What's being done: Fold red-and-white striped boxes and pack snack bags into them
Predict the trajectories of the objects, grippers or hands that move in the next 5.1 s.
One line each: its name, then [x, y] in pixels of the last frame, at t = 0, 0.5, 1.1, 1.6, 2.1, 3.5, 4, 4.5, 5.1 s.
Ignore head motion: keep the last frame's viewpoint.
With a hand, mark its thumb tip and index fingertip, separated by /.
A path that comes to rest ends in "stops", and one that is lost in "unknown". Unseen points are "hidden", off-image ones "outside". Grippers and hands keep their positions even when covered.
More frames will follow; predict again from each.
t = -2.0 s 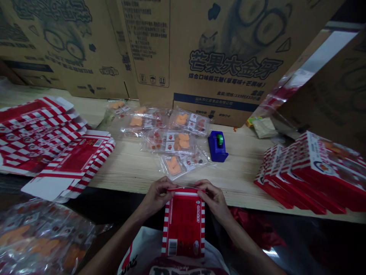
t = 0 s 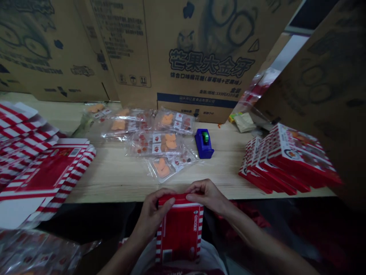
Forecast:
red-and-white striped box: [180, 228] [180, 222] [179, 220] [182, 227] [180, 229] hidden [320, 136] [300, 142] [300, 142]
left hand: [174, 200]/[176, 198] [173, 193]/[173, 198] [171, 190]/[170, 194] [177, 191]/[174, 196] [176, 192]/[175, 196] unknown
right hand: [185, 199]/[184, 198] [209, 145]/[210, 149] [210, 157]/[209, 160] [194, 187]/[197, 185] [180, 199]/[180, 188] unknown

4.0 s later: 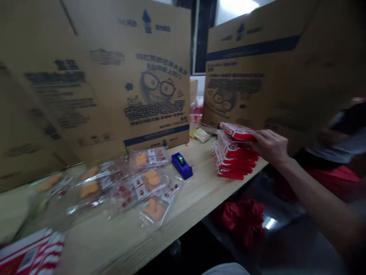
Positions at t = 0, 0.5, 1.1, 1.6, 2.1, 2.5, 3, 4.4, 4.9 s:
red-and-white striped box: [237, 132] [228, 142] stops
red-and-white striped box: hidden hidden [119, 274] outside [144, 257] [149, 259] [150, 257] [189, 258] [189, 263]
clear snack bag with orange sweets: [139, 187] [139, 187] [139, 187] [178, 174] [187, 204] [180, 204] [178, 207] hidden hidden
right hand: [248, 140]/[249, 137] [207, 171]/[207, 167] [154, 188]/[157, 189] [185, 162]/[187, 162] [175, 190]/[169, 188] [172, 217]/[162, 217] [192, 185]/[190, 183] [189, 223]/[186, 215] [186, 215]/[189, 213]

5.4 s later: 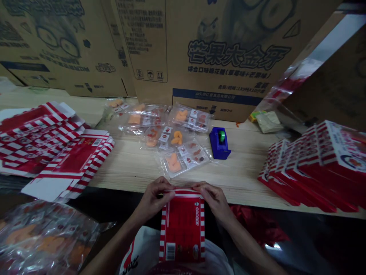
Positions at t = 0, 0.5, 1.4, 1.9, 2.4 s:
red-and-white striped box: [183, 225] [183, 225] [183, 221] [188, 212] [185, 210]
left hand: [173, 190]/[176, 193] [176, 187]/[175, 188] [181, 190]/[179, 192] [182, 187]/[179, 190] [181, 185]/[179, 189]
right hand: [198, 190]/[195, 193] [194, 186]/[197, 191] [203, 187]/[200, 186] [225, 145]/[223, 148] [228, 156]/[225, 158]

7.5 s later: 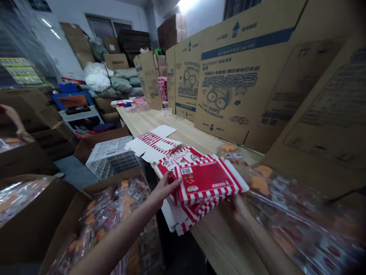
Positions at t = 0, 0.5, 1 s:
left hand: [179, 175]/[174, 171] [173, 159]/[167, 160] [174, 163]/[169, 162]

